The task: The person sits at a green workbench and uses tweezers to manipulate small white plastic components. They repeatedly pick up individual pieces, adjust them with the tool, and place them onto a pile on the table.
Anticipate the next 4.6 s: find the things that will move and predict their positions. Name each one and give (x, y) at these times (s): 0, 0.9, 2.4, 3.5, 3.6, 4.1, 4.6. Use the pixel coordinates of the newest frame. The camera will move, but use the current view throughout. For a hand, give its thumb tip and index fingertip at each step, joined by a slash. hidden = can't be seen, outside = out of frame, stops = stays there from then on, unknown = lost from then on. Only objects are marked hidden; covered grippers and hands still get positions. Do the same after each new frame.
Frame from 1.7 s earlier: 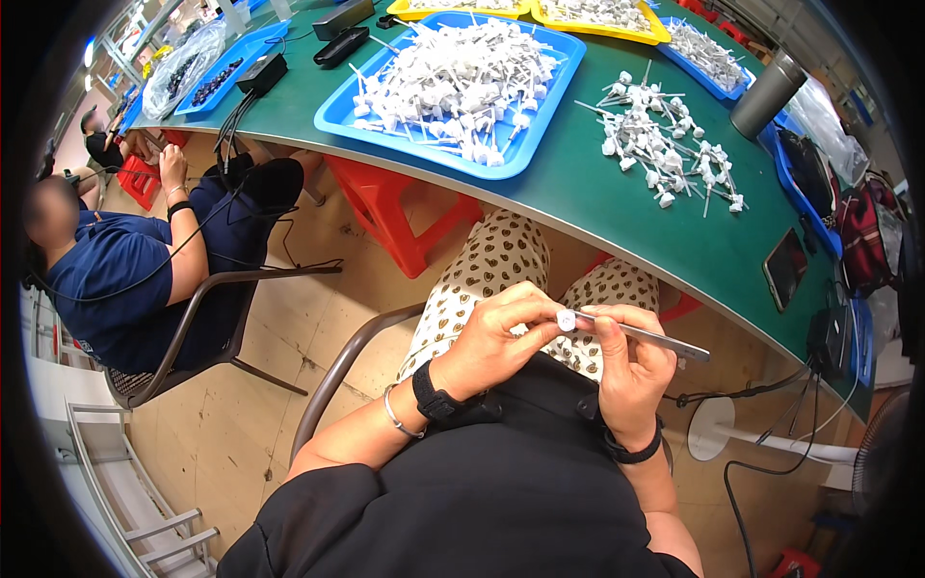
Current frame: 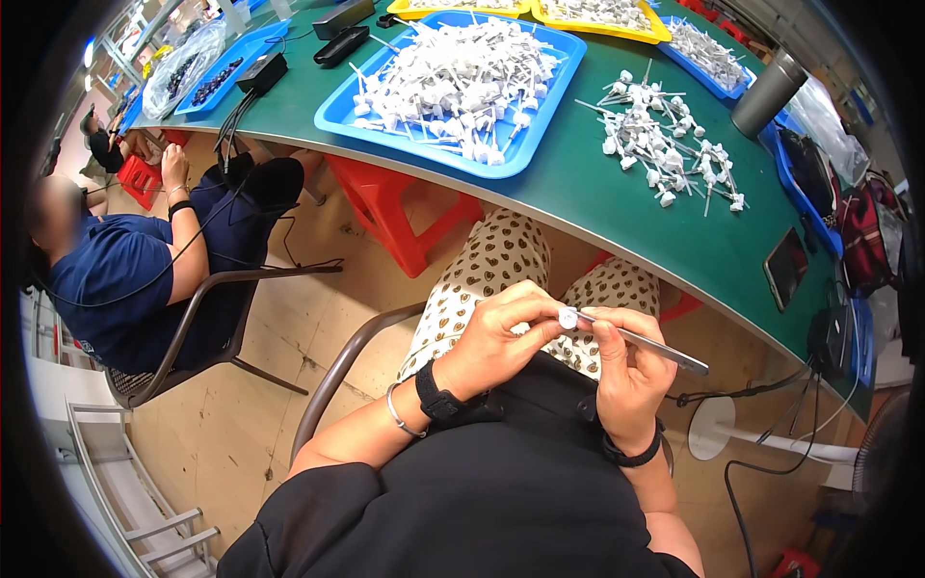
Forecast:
small white plastic component: (568, 318) (568, 319) (563, 313) (560, 311) (559, 309) (550, 293) (536, 280)
left hand: (558, 326)/(567, 315) (556, 328)/(567, 313) (556, 322)/(566, 314) (556, 321)/(564, 310) (555, 321)/(563, 310) (552, 318)/(563, 279) (538, 295)/(545, 268)
right hand: (596, 323)/(598, 313) (594, 321)/(595, 316) (595, 328)/(598, 315) (597, 332)/(610, 322) (606, 333)/(619, 322) (614, 326)/(618, 311) (615, 318)/(612, 307)

